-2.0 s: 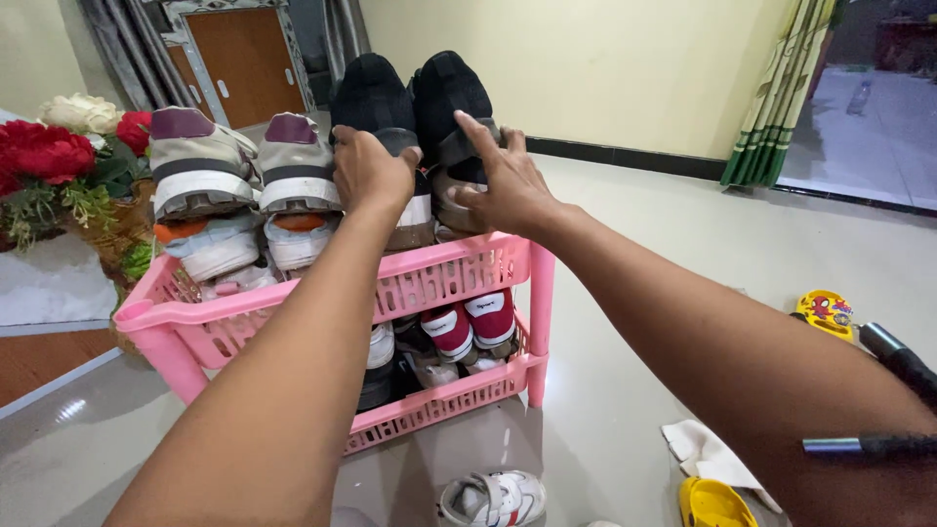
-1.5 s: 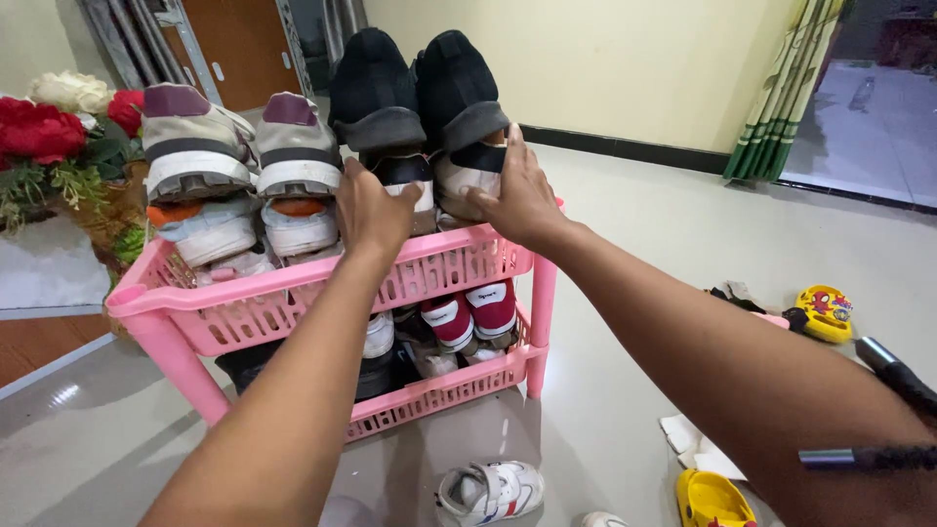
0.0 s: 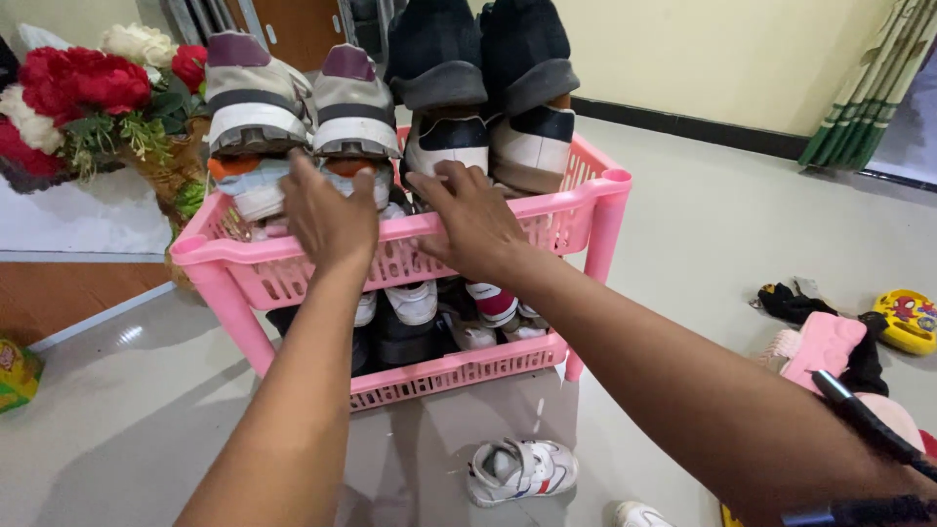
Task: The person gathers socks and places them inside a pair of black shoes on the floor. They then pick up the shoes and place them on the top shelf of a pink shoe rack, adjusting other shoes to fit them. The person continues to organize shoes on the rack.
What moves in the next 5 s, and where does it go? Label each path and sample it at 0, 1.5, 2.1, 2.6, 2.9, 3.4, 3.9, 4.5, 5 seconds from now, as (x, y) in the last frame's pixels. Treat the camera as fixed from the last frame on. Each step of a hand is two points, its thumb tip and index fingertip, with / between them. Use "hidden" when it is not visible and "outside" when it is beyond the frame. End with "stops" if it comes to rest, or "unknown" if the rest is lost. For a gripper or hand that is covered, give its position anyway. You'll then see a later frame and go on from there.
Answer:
black shoe with grey sole: (435, 56) (435, 56) (450, 62) (449, 59) (442, 61) (438, 68) (438, 68) (449, 49) (461, 49)
white sneaker with navy heel: (448, 146) (452, 150) (470, 169) (470, 169) (470, 169) (460, 146) (457, 146) (486, 167) (486, 167)
left hand: (368, 179)/(297, 153) (481, 190)/(444, 194) (491, 73)/(412, 35) (487, 98)/(400, 31) (486, 107)/(389, 57) (494, 171)/(420, 152) (485, 178)/(423, 162) (473, 80)/(411, 64) (481, 93)/(408, 11)
right hand: (418, 239)/(413, 180) (517, 179)/(567, 138) (493, 63)/(535, 15) (519, 80)/(554, 21) (529, 101)/(574, 28) (526, 167)/(578, 107) (524, 173)/(576, 107) (523, 173)/(581, 110) (523, 173)/(583, 110)

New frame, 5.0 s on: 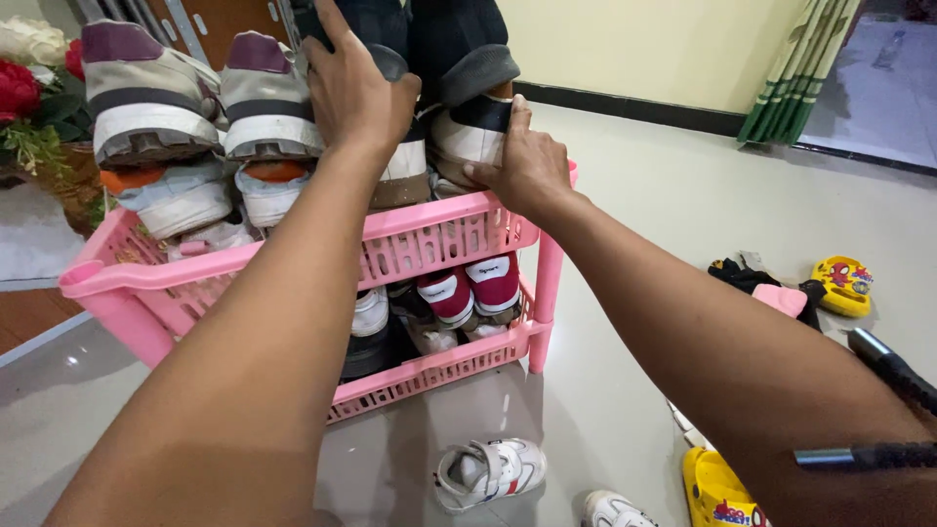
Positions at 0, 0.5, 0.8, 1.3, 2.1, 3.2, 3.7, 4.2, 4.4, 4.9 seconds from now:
black shoe with grey sole: (463, 48) (495, 40) (482, 43) (473, 42) (451, 43) stops
white sneaker with navy heel: (404, 158) (404, 158) (404, 158) (404, 158) (390, 137) (393, 146) (391, 149) (385, 154) stops
left hand: (411, 81)/outside (510, 92)/(473, 23) (472, 90)/(457, 33) (465, 100)/(453, 4) (423, 176)/(400, 115) (420, 186)/(354, 128) (382, 174)/(346, 131) (316, 168)/(260, 104) (311, 171)/(257, 108) (317, 163)/(262, 107)
right hand: (465, 166)/(522, 96) (472, 170)/(523, 98) (468, 169)/(520, 103) (471, 176)/(516, 110) (470, 171)/(518, 107) (469, 176)/(513, 120) stops

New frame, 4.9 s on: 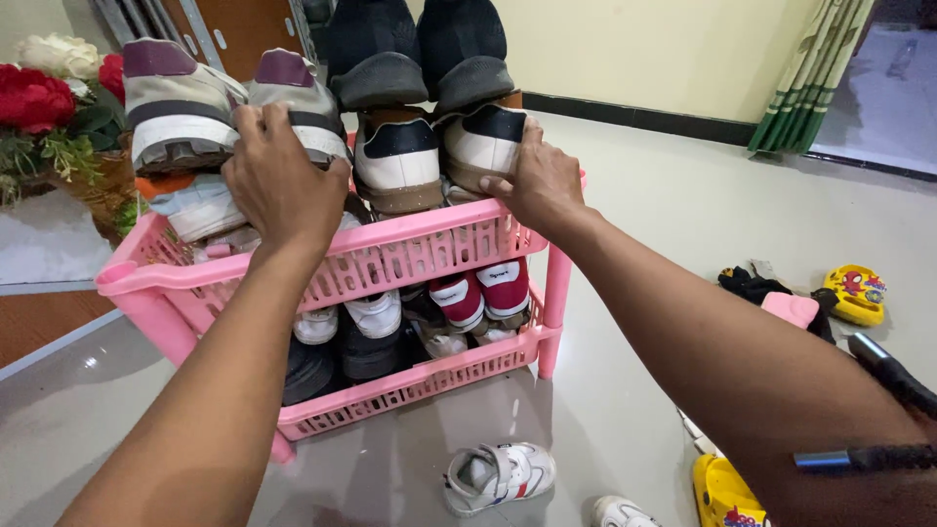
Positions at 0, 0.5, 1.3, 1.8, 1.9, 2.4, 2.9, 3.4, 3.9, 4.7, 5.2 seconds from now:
left hand: (335, 169)/(286, 115) (345, 148)/(278, 114) (343, 162)/(303, 98) (341, 144)/(299, 109) (339, 144)/(301, 106) (336, 148)/(301, 112) (339, 179)/(298, 111) (345, 159)/(301, 118) (314, 134)/(308, 121) (335, 152)/(309, 117) (324, 146)/(313, 117)
right hand: (483, 182)/(526, 135) (480, 181)/(524, 130) (481, 185)/(523, 132) (480, 185)/(524, 133) (482, 185)/(524, 133) (481, 185)/(523, 133) (482, 183)/(526, 132) (483, 183)/(525, 136) (484, 181)/(525, 134) (339, 168)/(338, 146) (339, 157)/(353, 170)

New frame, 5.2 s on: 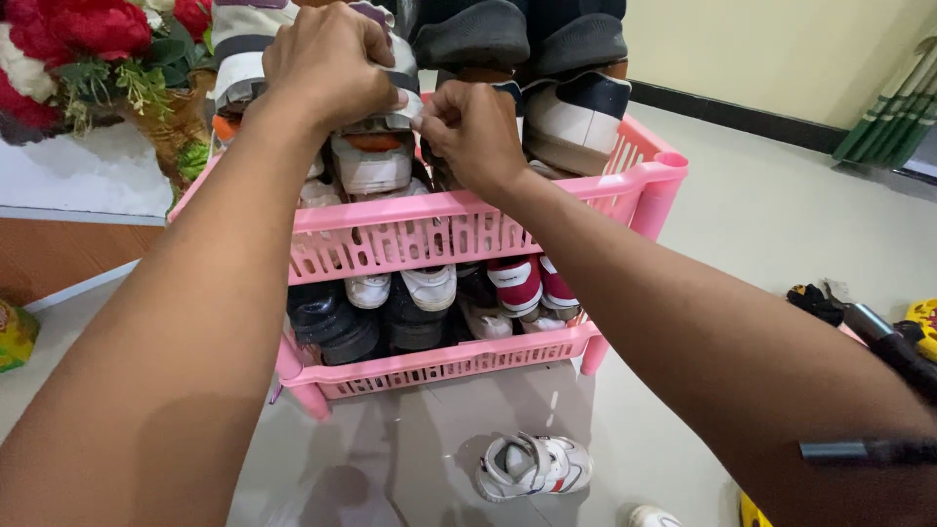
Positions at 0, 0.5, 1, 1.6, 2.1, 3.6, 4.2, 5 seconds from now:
left hand: (401, 103)/(392, 69) (406, 105)/(393, 69) (416, 120)/(396, 61) (402, 109)/(394, 62) (416, 129)/(396, 67) (352, 81)/(393, 61) (343, 81)/(394, 58) (357, 88)/(396, 64)
right hand: (416, 116)/(429, 132) (444, 125)/(436, 116) (445, 136)/(444, 126) (444, 138)/(426, 124) (447, 160)/(418, 124) (434, 123)/(433, 131) (395, 142)/(414, 106) (402, 127)/(410, 105)

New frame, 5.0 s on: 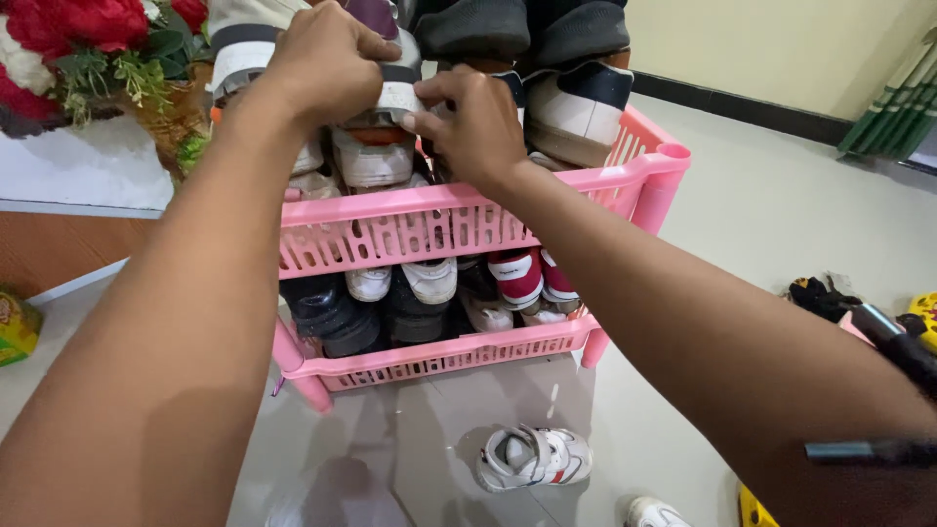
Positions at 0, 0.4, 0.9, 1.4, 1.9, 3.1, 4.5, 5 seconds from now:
left hand: (359, 79)/(398, 54) (425, 119)/(404, 56) (420, 117)/(400, 55) (419, 113)/(401, 52) (433, 122)/(392, 59) (403, 133)/(399, 55) (401, 117)/(384, 67) (401, 116)/(388, 57)
right hand: (404, 118)/(412, 95) (429, 115)/(438, 129) (443, 118)/(441, 125) (436, 115)/(439, 122) (449, 143)/(418, 118) (452, 164)/(422, 126) (458, 165)/(423, 129) (463, 166)/(422, 124)

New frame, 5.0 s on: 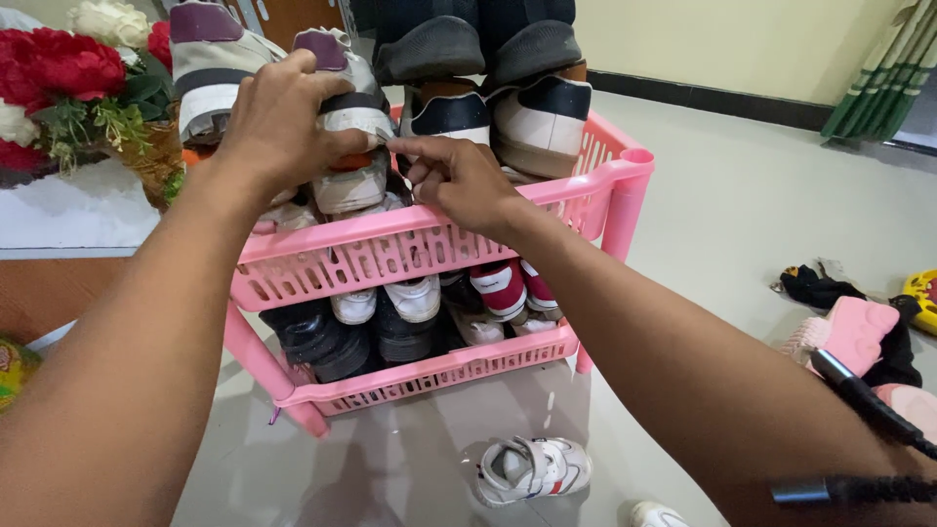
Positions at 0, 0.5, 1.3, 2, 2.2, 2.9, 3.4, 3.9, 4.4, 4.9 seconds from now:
left hand: (367, 142)/(350, 86) (371, 143)/(349, 80) (392, 130)/(346, 92) (387, 138)/(349, 94) (390, 142)/(350, 92) (387, 142)/(351, 91) (388, 135)/(345, 82) (385, 132)/(345, 84) (380, 141)/(345, 87) (360, 132)/(331, 89)
right hand: (431, 185)/(387, 148) (427, 186)/(388, 146) (430, 185)/(385, 140) (431, 195)/(393, 151) (431, 192)/(391, 155) (429, 186)/(386, 156) (425, 186)/(393, 135) (408, 187)/(391, 129) (422, 196)/(383, 140) (416, 200)/(387, 135)

